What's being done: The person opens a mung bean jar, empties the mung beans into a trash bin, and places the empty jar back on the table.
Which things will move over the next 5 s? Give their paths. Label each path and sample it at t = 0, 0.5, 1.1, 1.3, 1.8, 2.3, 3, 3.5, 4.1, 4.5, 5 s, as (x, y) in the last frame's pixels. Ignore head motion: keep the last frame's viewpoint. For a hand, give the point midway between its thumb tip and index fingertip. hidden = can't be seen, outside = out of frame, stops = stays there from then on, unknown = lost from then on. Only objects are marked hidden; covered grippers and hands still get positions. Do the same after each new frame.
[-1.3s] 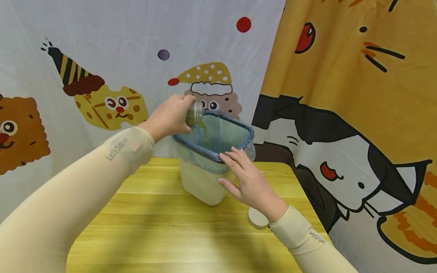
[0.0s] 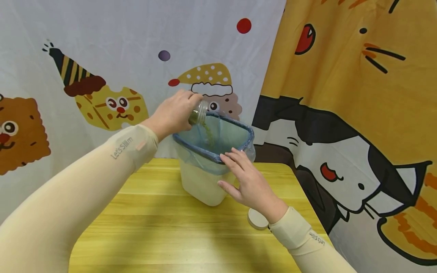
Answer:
small clear plastic jar: (196, 112) (198, 112) (199, 113) (200, 113) (200, 113) (200, 112) (201, 112) (203, 115) (204, 124) (204, 128) (197, 119)
left hand: (197, 112) (198, 112) (199, 112) (200, 112) (199, 111) (199, 111) (202, 105) (204, 107) (208, 116) (209, 120) (198, 112)

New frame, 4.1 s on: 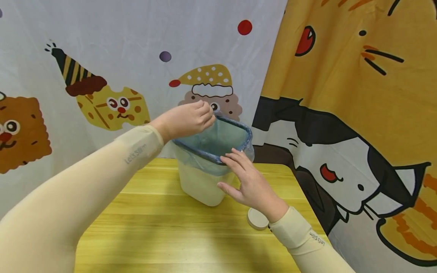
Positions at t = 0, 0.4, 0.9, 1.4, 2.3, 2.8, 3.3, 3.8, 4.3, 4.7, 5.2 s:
small clear plastic jar: (204, 124) (204, 129) (198, 119) (181, 114) (145, 140) (130, 160) (117, 184) (118, 214) (113, 231) (115, 239) (119, 239)
left hand: (208, 116) (210, 121) (198, 112) (183, 115) (149, 135) (137, 157) (125, 180) (127, 211) (120, 226) (122, 233) (126, 235)
right hand: (221, 173) (221, 173) (220, 172) (221, 173) (221, 173) (221, 172) (249, 194) (273, 211) (274, 219) (268, 224) (264, 225)

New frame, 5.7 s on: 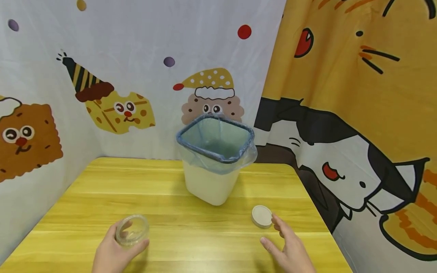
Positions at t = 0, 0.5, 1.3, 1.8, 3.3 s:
small clear plastic jar: (132, 232) (134, 224) (148, 200) (153, 191) (155, 178)
left hand: (139, 231) (139, 223) (149, 200) (154, 192) (156, 178)
right hand: (267, 226) (266, 228) (265, 231) (264, 234) (262, 237)

